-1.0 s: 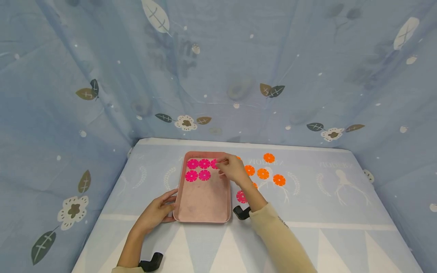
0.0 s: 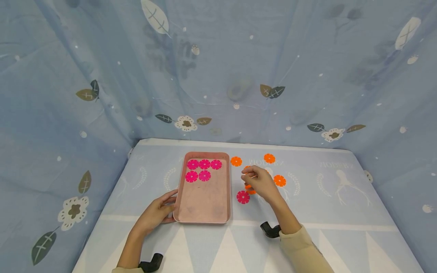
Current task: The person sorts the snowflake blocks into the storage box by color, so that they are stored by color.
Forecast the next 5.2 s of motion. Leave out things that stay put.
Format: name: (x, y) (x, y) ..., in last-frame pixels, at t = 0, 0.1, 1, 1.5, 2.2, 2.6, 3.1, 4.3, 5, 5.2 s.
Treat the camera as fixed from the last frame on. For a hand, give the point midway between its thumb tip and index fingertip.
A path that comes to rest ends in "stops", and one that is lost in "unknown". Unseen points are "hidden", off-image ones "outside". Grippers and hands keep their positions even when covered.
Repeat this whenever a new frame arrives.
reddish-pink snowflake block: (243, 197) (243, 197) (243, 197) (243, 197) (244, 197) (244, 197) (245, 193) (217, 167) (217, 177) (217, 177)
right hand: (240, 175) (242, 177) (243, 194) (242, 197) (245, 195) (246, 194) (246, 189) (219, 163) (220, 166) (222, 162)

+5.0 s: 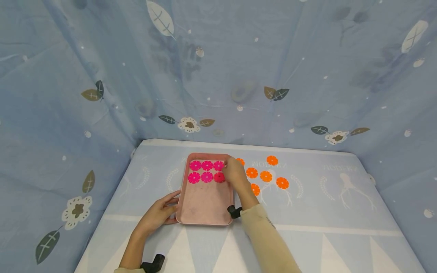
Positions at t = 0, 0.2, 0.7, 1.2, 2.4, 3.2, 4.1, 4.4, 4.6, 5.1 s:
orange snowflake block: (255, 190) (255, 190) (255, 190) (255, 190) (254, 189) (256, 188) (233, 171) (215, 171) (204, 175) (195, 187)
right hand: (223, 167) (225, 163) (239, 165) (250, 170) (253, 189) (257, 184) (234, 166) (215, 166) (205, 171) (195, 182)

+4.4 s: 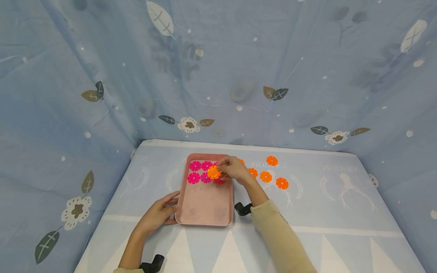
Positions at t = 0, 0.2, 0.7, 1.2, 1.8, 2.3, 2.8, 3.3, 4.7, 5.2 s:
orange snowflake block: (214, 172) (203, 176) (194, 188) (191, 193) stops
orange snowflake block: (282, 183) (282, 183) (282, 183) (282, 183) (282, 183) (282, 183) (282, 183) (282, 182) (272, 181) (250, 176)
right hand: (215, 167) (205, 172) (194, 182) (195, 184) (229, 175) (260, 176) (280, 178) (283, 184) (275, 178) (252, 173)

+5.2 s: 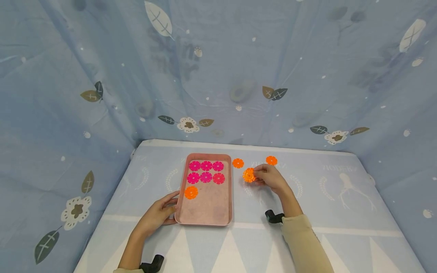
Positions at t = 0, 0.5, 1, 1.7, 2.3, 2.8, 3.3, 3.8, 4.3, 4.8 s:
orange snowflake block: (250, 176) (219, 169) (204, 183) (204, 191) stops
right hand: (252, 172) (221, 165) (204, 178) (209, 181) (228, 173) (253, 171) (264, 171) (266, 173) stops

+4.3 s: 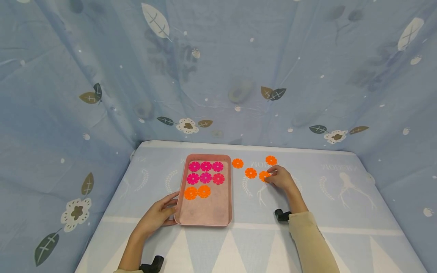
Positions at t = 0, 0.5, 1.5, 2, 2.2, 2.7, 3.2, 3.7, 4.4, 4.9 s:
orange snowflake block: (265, 176) (265, 177) (244, 173) (224, 172) (217, 176) (215, 187) (218, 193) stops
right hand: (265, 176) (267, 174) (245, 168) (225, 168) (218, 170) (214, 180) (217, 183) (224, 173) (250, 167) (251, 171)

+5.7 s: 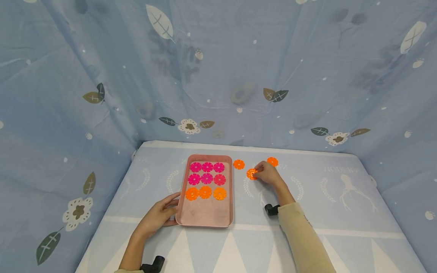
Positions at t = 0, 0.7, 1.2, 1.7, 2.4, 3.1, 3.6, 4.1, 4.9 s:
orange snowflake block: (253, 174) (252, 174) (242, 172) (222, 172) (193, 189) (190, 208) stops
right hand: (253, 173) (254, 171) (243, 168) (223, 167) (193, 184) (189, 201) (201, 191) (229, 178) (241, 162)

